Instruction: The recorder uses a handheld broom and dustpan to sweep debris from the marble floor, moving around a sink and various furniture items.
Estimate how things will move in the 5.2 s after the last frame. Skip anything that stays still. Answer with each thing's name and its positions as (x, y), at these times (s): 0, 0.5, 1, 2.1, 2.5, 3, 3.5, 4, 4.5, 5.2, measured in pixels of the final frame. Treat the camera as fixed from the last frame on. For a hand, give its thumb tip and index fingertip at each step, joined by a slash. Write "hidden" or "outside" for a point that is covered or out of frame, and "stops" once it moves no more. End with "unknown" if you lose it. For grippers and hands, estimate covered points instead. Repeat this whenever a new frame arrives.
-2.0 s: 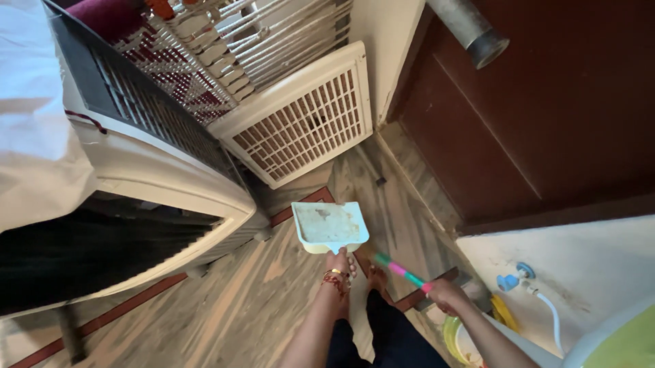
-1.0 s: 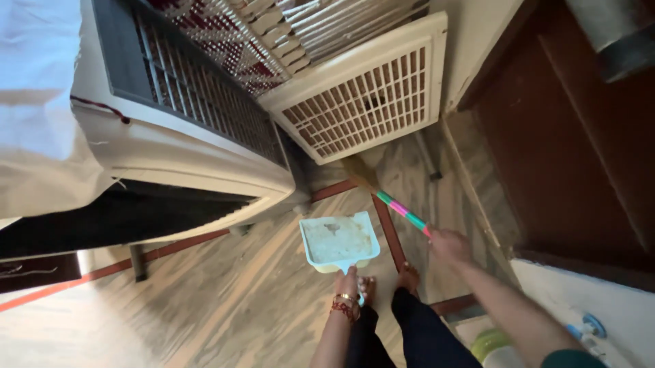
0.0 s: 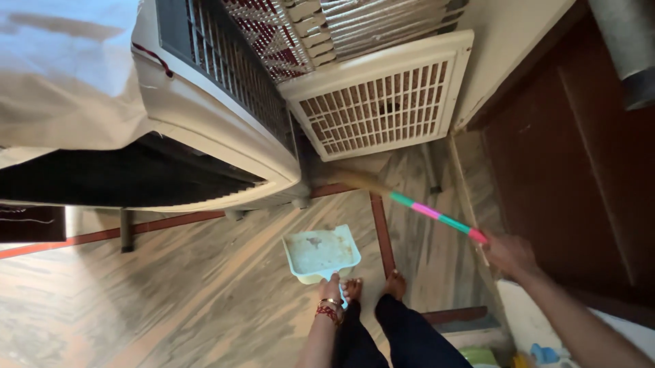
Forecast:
light green plastic dustpan: (321, 254) (328, 260) (286, 290) outside outside outside outside outside outside outside
grass broom with green and pink handle: (401, 198) (370, 234) (399, 248) (270, 302) (266, 315) (300, 346) outside outside outside outside
left hand: (336, 271)/(336, 279) (344, 279)/(345, 286) (302, 306)/(303, 311) outside outside outside outside outside outside outside
right hand: (477, 244)/(473, 231) (427, 266)/(428, 258) (434, 300)/(435, 290) (324, 326)/(321, 318) (351, 355)/(345, 331) outside outside outside outside outside

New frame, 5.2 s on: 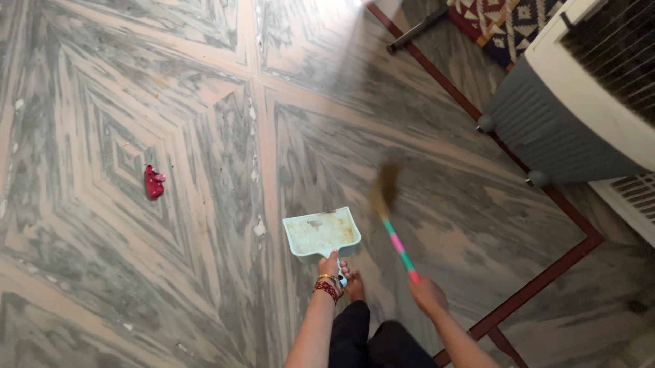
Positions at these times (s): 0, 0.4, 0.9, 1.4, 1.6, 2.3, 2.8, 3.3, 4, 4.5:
light green plastic dustpan: (321, 233) (319, 245) (327, 260) (337, 250) (346, 249) (342, 239) (358, 211) (372, 180) (387, 166) (390, 138)
grass broom with green and pink handle: (389, 227) (393, 196) (384, 271) (424, 224) (487, 263) (395, 191) (493, 256) (425, 157) (491, 157) (444, 120)
left hand: (336, 249)/(336, 256) (334, 260)/(337, 268) (343, 276)/(346, 283) (350, 268)/(352, 274) (358, 268)/(360, 276) (354, 258)/(357, 266) (368, 232)/(365, 241) (382, 200)/(381, 207) (399, 186)/(398, 193) (402, 157)/(400, 163)
right hand: (411, 279)/(415, 285) (427, 263)/(426, 268) (410, 334)/(412, 336) (473, 322)/(478, 308) (494, 351)/(501, 338) (436, 266)/(444, 256) (495, 287)/(497, 297) (464, 216)/(471, 209) (490, 204)/(498, 205) (488, 181)/(493, 171)

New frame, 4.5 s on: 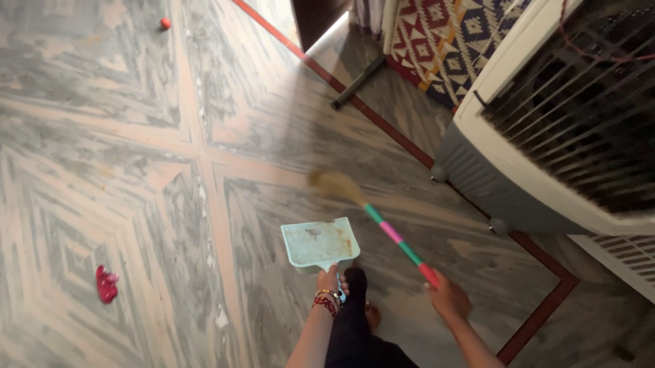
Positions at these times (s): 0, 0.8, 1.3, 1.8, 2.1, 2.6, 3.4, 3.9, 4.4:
light green plastic dustpan: (320, 243) (315, 189) (313, 173) (324, 142) (313, 140) (304, 164) (274, 227) (314, 229) (309, 236)
grass broom with green and pink handle: (375, 215) (362, 176) (414, 159) (405, 106) (418, 96) (330, 143) (328, 179) (326, 120) (319, 182)
left hand: (334, 264)/(335, 269) (329, 208)/(329, 214) (328, 188)/(330, 195) (337, 157)/(337, 165) (329, 155)/(330, 163) (323, 171)/(326, 178) (299, 219)/(306, 219) (338, 217)/(348, 215) (334, 222)/(341, 219)
right hand: (426, 284)/(432, 269) (416, 229)/(424, 220) (426, 202)/(436, 208) (448, 159)/(459, 158) (434, 131)/(439, 129) (373, 164)/(381, 160) (395, 126)/(390, 124) (371, 104)/(377, 101) (373, 127)/(366, 124)

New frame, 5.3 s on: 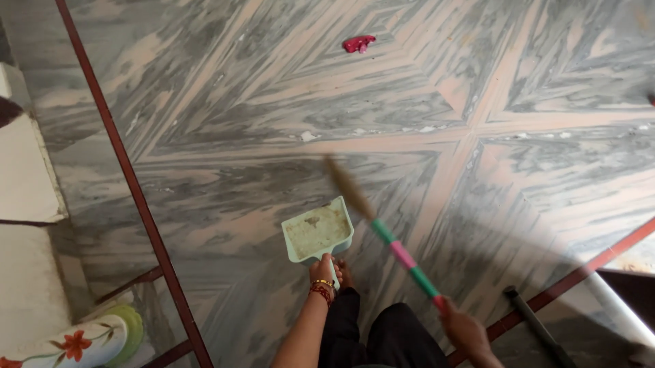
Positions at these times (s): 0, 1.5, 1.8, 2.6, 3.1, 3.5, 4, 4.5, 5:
light green plastic dustpan: (317, 230) (259, 198) (259, 179) (237, 162) (247, 130) (251, 116) (247, 86) (236, 88) (239, 71)
grass broom with green and pink handle: (383, 232) (374, 176) (372, 147) (371, 122) (294, 136) (371, 108) (284, 94) (370, 83) (275, 78)
left hand: (328, 253)/(333, 259) (277, 214)/(283, 220) (279, 194)/(285, 198) (258, 175)/(264, 180) (265, 145)/(271, 152) (267, 130)/(272, 137) (262, 101)/(267, 108) (252, 100)/(255, 107) (252, 83)/(258, 91)
right hand: (442, 313)/(447, 299) (388, 223)/(395, 232) (396, 206)/(407, 207) (378, 166)/(381, 179) (332, 160)/(340, 166) (373, 146)/(374, 154) (318, 141)/(326, 142) (359, 125)/(365, 135) (313, 114)/(318, 110)

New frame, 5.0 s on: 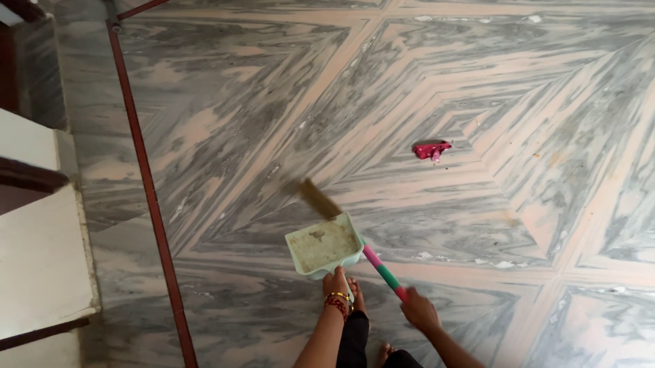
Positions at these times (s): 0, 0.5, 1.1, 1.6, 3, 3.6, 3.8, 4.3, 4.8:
light green plastic dustpan: (324, 245) (317, 246) (306, 234) (307, 202) (306, 166) (291, 143) (294, 128) (287, 102) (283, 94)
grass broom with green and pink handle: (358, 239) (438, 223) (345, 229) (437, 181) (355, 153) (408, 140) (399, 135) (339, 120) (424, 134)
small crumpled red cloth: (432, 150) (432, 150) (432, 150) (454, 153) (550, 179) stops
left hand: (341, 267)/(344, 274) (333, 265)/(339, 272) (323, 253)/(329, 260) (323, 219)/(329, 224) (321, 184)/(325, 193) (304, 163)/(308, 169) (307, 144)/(309, 152) (295, 121)/(298, 129) (289, 112)/(291, 120)
right hand: (404, 303)/(409, 294) (424, 277)/(427, 282) (388, 269)/(394, 262) (425, 217)/(429, 222) (393, 209)/(396, 204) (405, 180)/(408, 187) (394, 201)/(404, 198) (364, 163)/(368, 159) (405, 199)/(410, 199)

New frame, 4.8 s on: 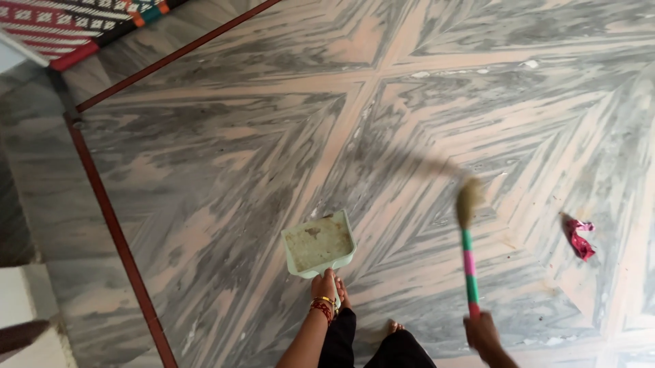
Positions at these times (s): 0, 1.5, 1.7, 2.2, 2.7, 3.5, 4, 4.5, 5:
light green plastic dustpan: (318, 243) (311, 185) (318, 168) (339, 145) (357, 126) (366, 113) (368, 72) (384, 60) (385, 44)
grass broom with green and pink handle: (467, 240) (347, 210) (358, 169) (470, 187) (408, 177) (379, 164) (462, 136) (402, 141) (465, 113)
left hand: (330, 267)/(334, 276) (323, 207)/(327, 215) (328, 193)/(331, 200) (348, 167)/(351, 175) (361, 152)/(361, 160) (369, 136)/(369, 143) (368, 91)/(367, 100) (382, 79)/(381, 88) (381, 65)/(378, 73)
right hand: (464, 323)/(468, 323) (389, 252)/(394, 257) (391, 218)/(395, 226) (442, 233)/(443, 237) (420, 230)/(424, 242) (404, 217)/(413, 222) (448, 174)/(450, 187) (409, 198)/(417, 204) (444, 147)/(440, 156)

